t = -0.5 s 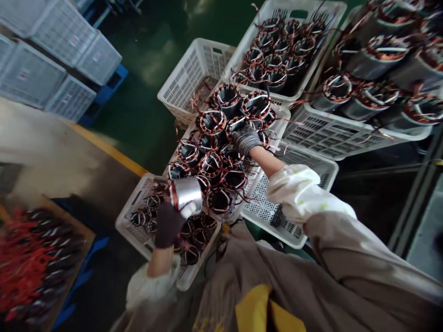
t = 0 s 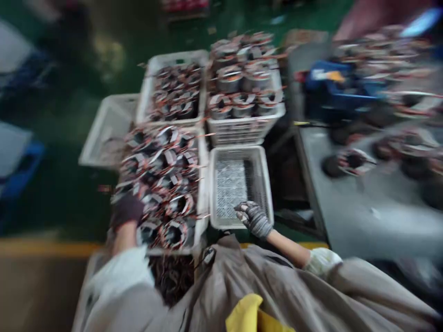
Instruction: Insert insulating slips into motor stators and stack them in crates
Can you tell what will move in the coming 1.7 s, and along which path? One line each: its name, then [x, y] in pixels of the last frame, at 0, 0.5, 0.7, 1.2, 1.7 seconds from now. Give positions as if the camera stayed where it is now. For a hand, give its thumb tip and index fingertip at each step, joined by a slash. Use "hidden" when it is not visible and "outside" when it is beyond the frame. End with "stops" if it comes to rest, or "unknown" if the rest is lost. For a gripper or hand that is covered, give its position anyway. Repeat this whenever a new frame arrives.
copper-wound motor stator: [442, 155] [442, 155] [442, 155] outside [359, 191]
copper-wound motor stator: outside outside outside [422, 208] [419, 212]
left hand: [165, 179]/[157, 177] [323, 191]/[319, 184] [394, 184]/[394, 177] [426, 163]/[430, 157] [351, 199]/[354, 198]

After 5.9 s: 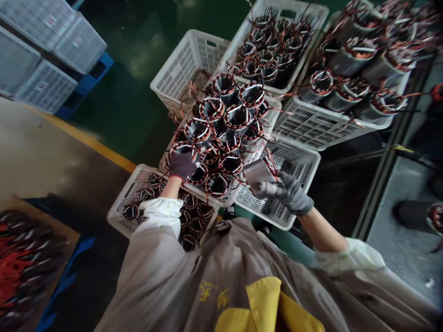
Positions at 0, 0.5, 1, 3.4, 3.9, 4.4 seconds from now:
copper-wound motor stator: [183, 156] [188, 152] hidden [195, 158] [195, 158] hidden
copper-wound motor stator: [262, 175] [231, 138] hidden [235, 143] [235, 143] hidden
copper-wound motor stator: hidden hidden outside hidden [222, 167] hidden
left hand: [197, 164]/[190, 160] [209, 166]/[196, 156] [344, 213]/[341, 201] unknown
right hand: [260, 187]/[261, 181] [216, 156]/[213, 148] [349, 247]/[344, 235] unknown

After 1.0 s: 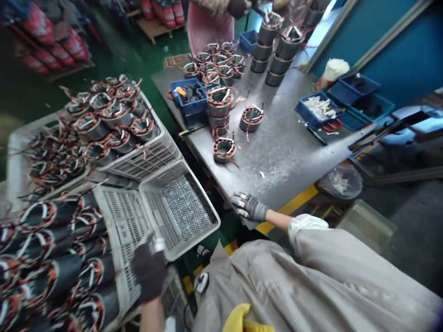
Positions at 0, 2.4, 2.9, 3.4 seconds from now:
copper-wound motor stator: [251, 119] hidden outside hidden

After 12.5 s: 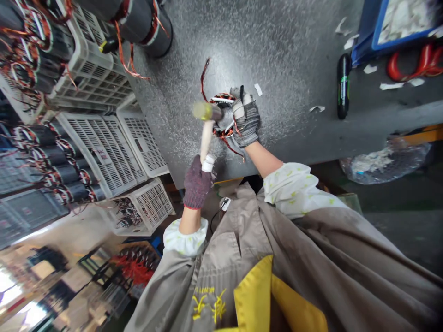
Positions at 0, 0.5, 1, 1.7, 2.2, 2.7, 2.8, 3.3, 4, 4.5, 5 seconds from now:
copper-wound motor stator: hidden hidden hidden [222, 121] [223, 110] [219, 111] [221, 112] [224, 109] [222, 111] [223, 116] [221, 121]
wooden-handled mallet: [206, 131] [180, 119] [181, 128] stops
yellow-handled screwdriver: hidden hidden outside outside outside outside outside outside [208, 146] [208, 151] [214, 150]
left hand: [213, 156]/[209, 162] [199, 152]/[194, 157] [185, 129]/[186, 138] [189, 112]/[193, 114] [213, 94]/[206, 90] [209, 98]/[199, 89] [209, 99]/[201, 89] [211, 100]/[203, 88] [221, 151]/[207, 136] [213, 165]/[213, 158] [213, 162]/[211, 153]

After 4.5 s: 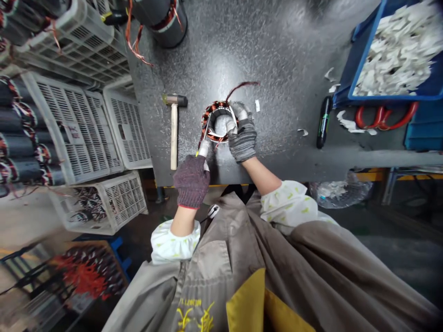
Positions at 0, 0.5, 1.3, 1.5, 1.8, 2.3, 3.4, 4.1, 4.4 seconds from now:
yellow-handled screwdriver: [199, 152] [205, 153] [207, 156] [207, 155] [197, 157] [203, 157] stops
left hand: [201, 167]/[202, 161] [202, 164]/[202, 155] [212, 158]/[206, 147] [213, 158]/[206, 146] [203, 161]/[197, 149] [207, 161]/[200, 149] [207, 161]/[203, 148] stops
right hand: [229, 124]/[223, 108] [221, 128]/[222, 115] [226, 131]/[223, 116] [226, 131]/[221, 119] [227, 131]/[225, 115] [227, 131]/[223, 116] [225, 131]/[223, 114] stops

